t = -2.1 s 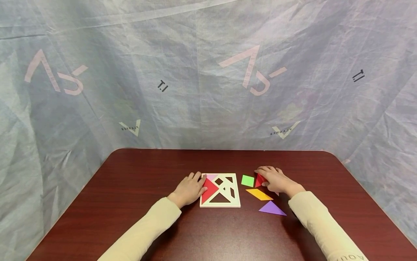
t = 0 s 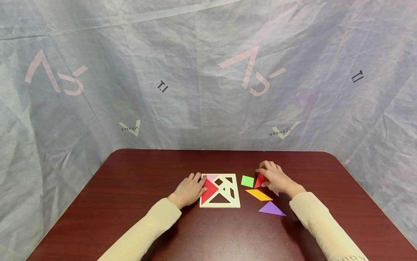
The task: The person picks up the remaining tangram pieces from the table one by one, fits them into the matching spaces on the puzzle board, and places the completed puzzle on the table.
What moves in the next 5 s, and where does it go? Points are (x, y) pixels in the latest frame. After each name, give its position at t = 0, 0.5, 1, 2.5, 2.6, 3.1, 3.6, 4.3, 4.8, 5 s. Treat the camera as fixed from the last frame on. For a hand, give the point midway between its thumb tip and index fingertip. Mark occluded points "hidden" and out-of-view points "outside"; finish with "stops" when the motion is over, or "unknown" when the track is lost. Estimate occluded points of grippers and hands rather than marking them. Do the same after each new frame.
large red triangle tangram piece: (261, 179) (263, 179) (264, 180) (266, 181) (265, 181) (264, 179) (259, 179) (246, 183) (239, 187) (235, 189)
right hand: (260, 179) (262, 180) (263, 181) (267, 177) (267, 177) (267, 174) (262, 174) (248, 177) (240, 181) (236, 183)

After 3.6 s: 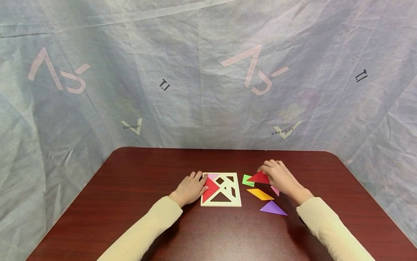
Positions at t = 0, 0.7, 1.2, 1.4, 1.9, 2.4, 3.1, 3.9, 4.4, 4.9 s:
large red triangle tangram piece: (260, 178) (248, 183) (240, 186) (236, 188) (228, 192) (223, 195) (220, 198) stops
right hand: (263, 173) (250, 177) (241, 180) (238, 182) (230, 185) (224, 188) (219, 190) stops

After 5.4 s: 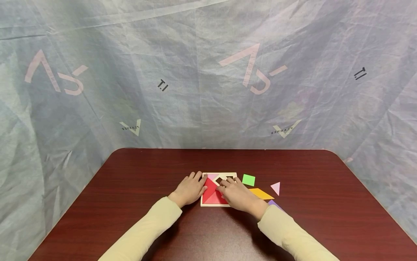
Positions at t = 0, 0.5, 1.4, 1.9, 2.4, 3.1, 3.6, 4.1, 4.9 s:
right hand: (220, 193) (221, 194) (230, 191) (243, 189) (255, 190) (259, 194) stops

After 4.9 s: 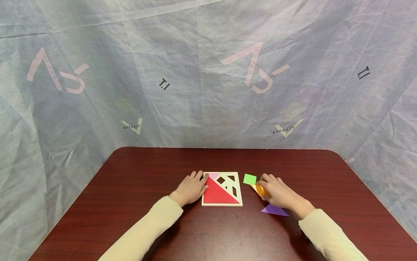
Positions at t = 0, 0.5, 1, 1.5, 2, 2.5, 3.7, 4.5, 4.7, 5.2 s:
yellow-orange parallelogram tangram piece: (260, 191) (260, 190) (259, 188) (260, 189) (260, 189) (259, 187) (248, 185) (237, 186) (236, 186) (233, 187)
right hand: (261, 193) (260, 191) (259, 189) (259, 187) (260, 187) (259, 186) (248, 179) (238, 180) (236, 180) (234, 181)

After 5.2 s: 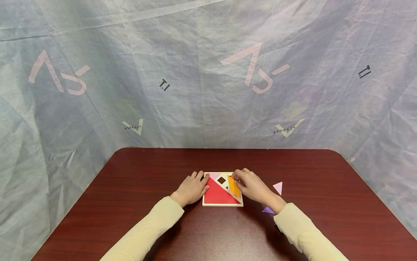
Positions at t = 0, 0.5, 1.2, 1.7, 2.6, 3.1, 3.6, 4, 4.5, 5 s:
right hand: (234, 181) (234, 181) (233, 182) (234, 183) (236, 186) (236, 187) (238, 190) (238, 188) (245, 185) (249, 181)

